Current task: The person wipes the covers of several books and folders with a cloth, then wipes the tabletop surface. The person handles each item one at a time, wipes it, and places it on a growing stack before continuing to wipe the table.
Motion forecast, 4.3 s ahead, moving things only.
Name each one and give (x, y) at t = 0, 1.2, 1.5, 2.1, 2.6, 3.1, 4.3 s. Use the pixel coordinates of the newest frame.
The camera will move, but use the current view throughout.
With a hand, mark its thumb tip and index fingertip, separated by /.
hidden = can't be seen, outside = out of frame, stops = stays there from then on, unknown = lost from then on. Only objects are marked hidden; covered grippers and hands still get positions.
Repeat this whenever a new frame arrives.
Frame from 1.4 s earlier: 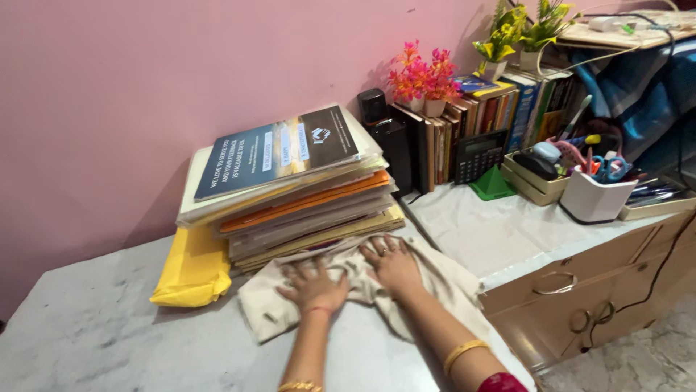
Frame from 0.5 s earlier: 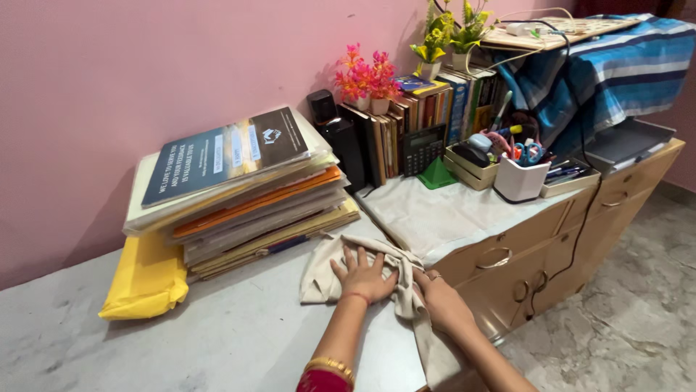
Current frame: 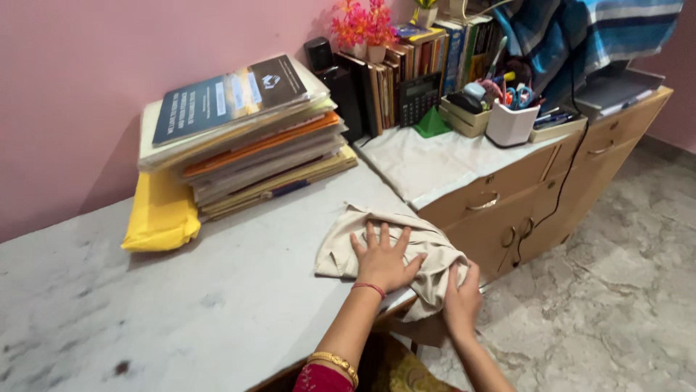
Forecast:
off-white wiping cloth: (405, 253) (389, 273) (313, 344) (333, 311) outside (292, 327) outside
left hand: (422, 258)/(407, 228) (360, 339)/(363, 300) (282, 351)/(266, 316) (313, 345)/(319, 333) outside (271, 385)/(264, 337) outside
right hand: (453, 264)/(464, 256) (377, 312)/(384, 280) (356, 362)/(330, 333) (379, 307)/(352, 297) outside/(196, 389) (344, 346)/(305, 313) outside

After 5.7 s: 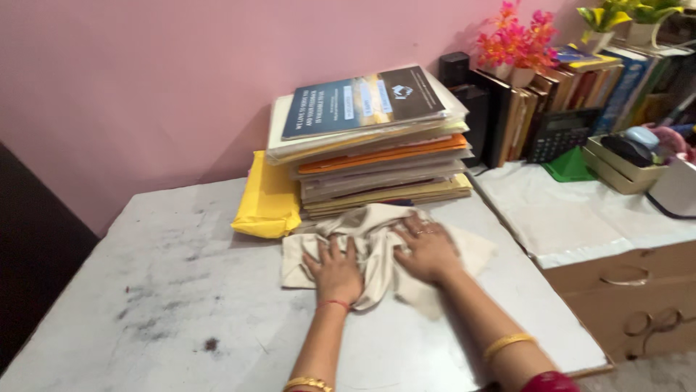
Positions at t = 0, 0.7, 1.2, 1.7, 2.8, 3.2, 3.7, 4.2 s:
off-white wiping cloth: (378, 253) (459, 257) (510, 344) (525, 354) (131, 369) outside outside (94, 386)
left hand: (353, 264)/(348, 237) (433, 266)/(438, 239) (483, 390)/(485, 360) (499, 382)/(503, 351) (99, 365)/(89, 332) outside outside outside
right hand: (396, 253)/(396, 228) (474, 259)/(477, 232) (532, 369)/(531, 330) (539, 364)/(535, 331) (154, 383)/(155, 336) (138, 373)/(138, 367) (82, 260)/(83, 228) (134, 334)/(126, 294)

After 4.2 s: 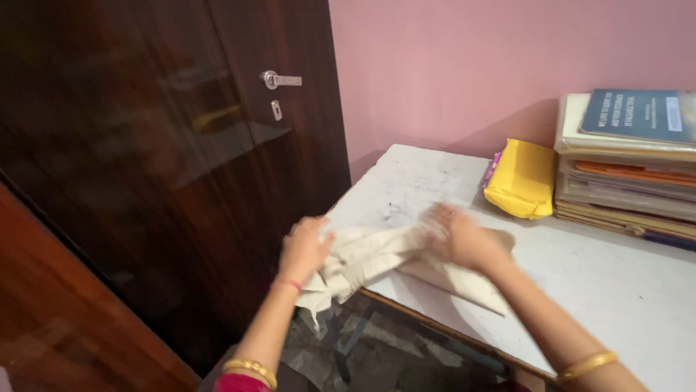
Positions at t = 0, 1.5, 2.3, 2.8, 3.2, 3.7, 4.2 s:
off-white wiping cloth: (386, 257) (414, 232) (533, 332) outside (574, 356) (419, 232) (428, 165)
left hand: (336, 236)/(330, 222) (414, 244)/(399, 221) (523, 364)/(513, 313) outside (558, 376)/(555, 327) (411, 239)/(404, 220) (441, 172)/(433, 162)
right hand: (422, 238)/(422, 211) (437, 249)/(441, 230) outside/(571, 348) outside outside/(630, 379) (443, 262)/(435, 243) (438, 172)/(449, 170)

